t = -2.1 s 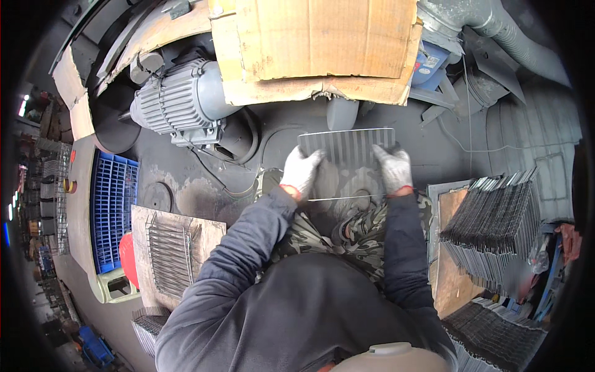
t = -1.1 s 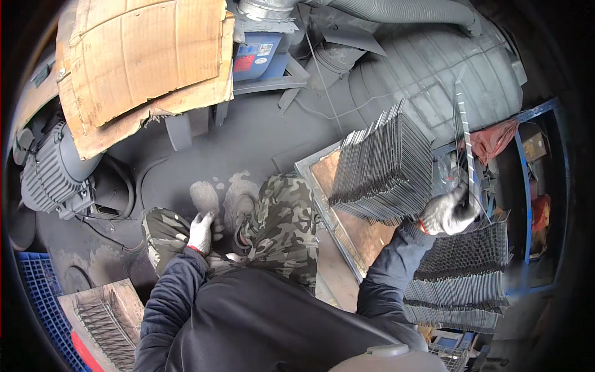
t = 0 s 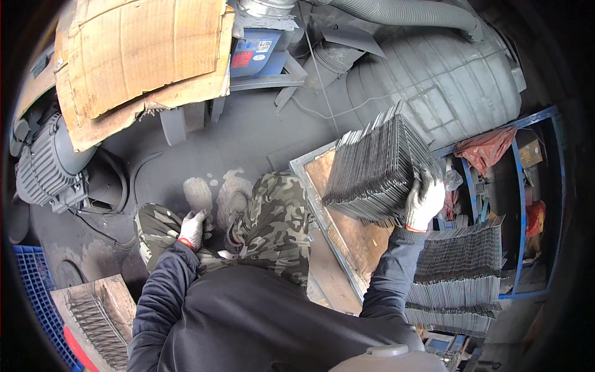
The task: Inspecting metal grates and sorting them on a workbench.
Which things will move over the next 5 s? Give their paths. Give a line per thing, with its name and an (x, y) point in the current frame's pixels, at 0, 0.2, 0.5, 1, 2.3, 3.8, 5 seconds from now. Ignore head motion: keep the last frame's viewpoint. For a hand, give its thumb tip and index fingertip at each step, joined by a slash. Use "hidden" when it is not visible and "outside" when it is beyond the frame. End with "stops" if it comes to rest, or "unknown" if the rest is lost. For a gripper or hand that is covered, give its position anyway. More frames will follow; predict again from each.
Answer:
left hand: (205, 210)/(205, 212) (204, 210)/(205, 212) (204, 210)/(205, 212) (202, 207)/(204, 207) (183, 206)/(200, 207) (157, 224)/(177, 221) (80, 332)/(80, 332)
right hand: (420, 179)/(423, 165) (405, 180)/(412, 168) (406, 175)/(410, 166) (386, 198)/(396, 190) (319, 207)/(329, 212) (310, 190)/(318, 199) (243, 214)/(253, 208)

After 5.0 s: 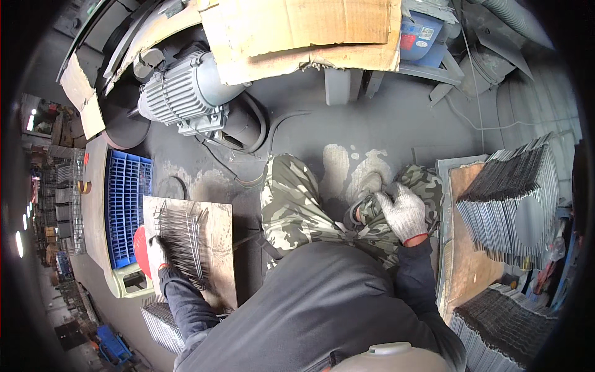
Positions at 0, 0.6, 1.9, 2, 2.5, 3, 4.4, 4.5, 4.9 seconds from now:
metal wire grate: (179, 240) (179, 243) (345, 140) (365, 143) (359, 143) (351, 142) (349, 141) (309, 141) (289, 161)
left hand: (156, 236)/(156, 236) (142, 232)/(140, 229) (318, 133)/(314, 137) (338, 133)/(331, 136) (331, 133)/(327, 134) (324, 136)/(319, 137) (317, 130)/(322, 133) (281, 137)/(287, 138) (269, 169)/(262, 158)
right hand: (379, 195)/(390, 192) (376, 191)/(378, 187) (375, 130)/(377, 127) (393, 132)/(394, 129) (389, 133)/(390, 128) (380, 131)/(380, 131) (382, 141)/(383, 137) (345, 141)/(348, 141) (317, 152)/(320, 121)

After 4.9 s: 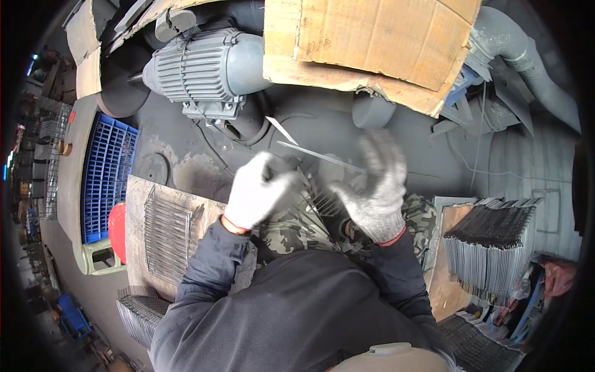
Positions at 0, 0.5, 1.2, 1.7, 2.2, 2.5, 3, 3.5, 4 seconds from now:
metal wire grate: (311, 177) (371, 164) (367, 180) (339, 164) (333, 165) (382, 173) (375, 171) (360, 164) (304, 158)
left hand: (289, 180)/(282, 167) (335, 170)/(312, 152) (345, 162)/(339, 161) (322, 147)/(312, 150) (313, 149)/(309, 146) (361, 155)/(350, 154) (354, 153)/(346, 151) (341, 145)/(335, 148) (274, 146)/(273, 147)
right hand: (345, 175)/(358, 147) (386, 201)/(384, 190) (401, 186)/(410, 175) (376, 163)/(378, 157) (369, 162)/(368, 158) (408, 176)/(408, 171) (404, 168)/(402, 167) (398, 165)/(392, 168) (339, 157)/(338, 154)

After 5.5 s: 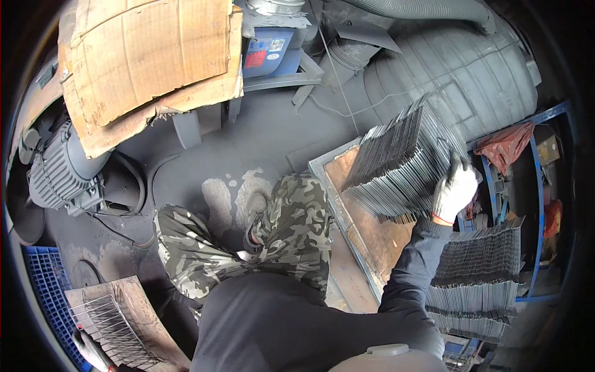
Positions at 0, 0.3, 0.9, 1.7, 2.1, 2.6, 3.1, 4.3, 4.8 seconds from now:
metal wire grate: (112, 333) (107, 319) (187, 225) (195, 188) (201, 187) (211, 183) (235, 176) (150, 228) (182, 219)
left hand: (77, 329)/(73, 326) (66, 306)/(61, 300) (187, 198)/(182, 176) (169, 185)/(168, 187) (173, 185)/(173, 187) (182, 182)/(181, 187) (203, 169)/(204, 173) (123, 237)/(123, 237) (176, 228)/(158, 215)
right hand: (454, 170)/(453, 150) (437, 166)/(441, 154) (216, 204)/(215, 190) (226, 161)/(226, 163) (226, 163)/(228, 165) (235, 158)/(236, 164) (264, 154)/(257, 155) (174, 213)/(170, 199) (200, 217)/(192, 196)

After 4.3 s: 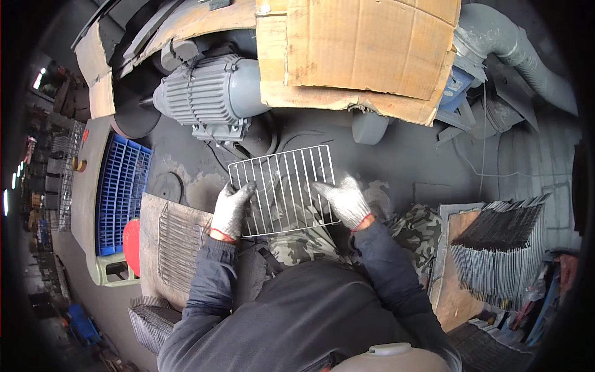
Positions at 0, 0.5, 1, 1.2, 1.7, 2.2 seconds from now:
metal wire grate: (284, 191) (338, 206) (358, 192) (356, 206) (366, 181) (376, 183)
left hand: (252, 184)/(250, 184) (327, 209)/(320, 191) (318, 187)/(316, 181) (330, 188)/(325, 184) (339, 166)/(333, 165) (351, 167)/(342, 168)
right hand: (316, 190)/(317, 175) (352, 211)/(357, 191) (408, 210)/(410, 199) (411, 203)/(418, 191) (396, 170)/(394, 169) (407, 169)/(404, 171)

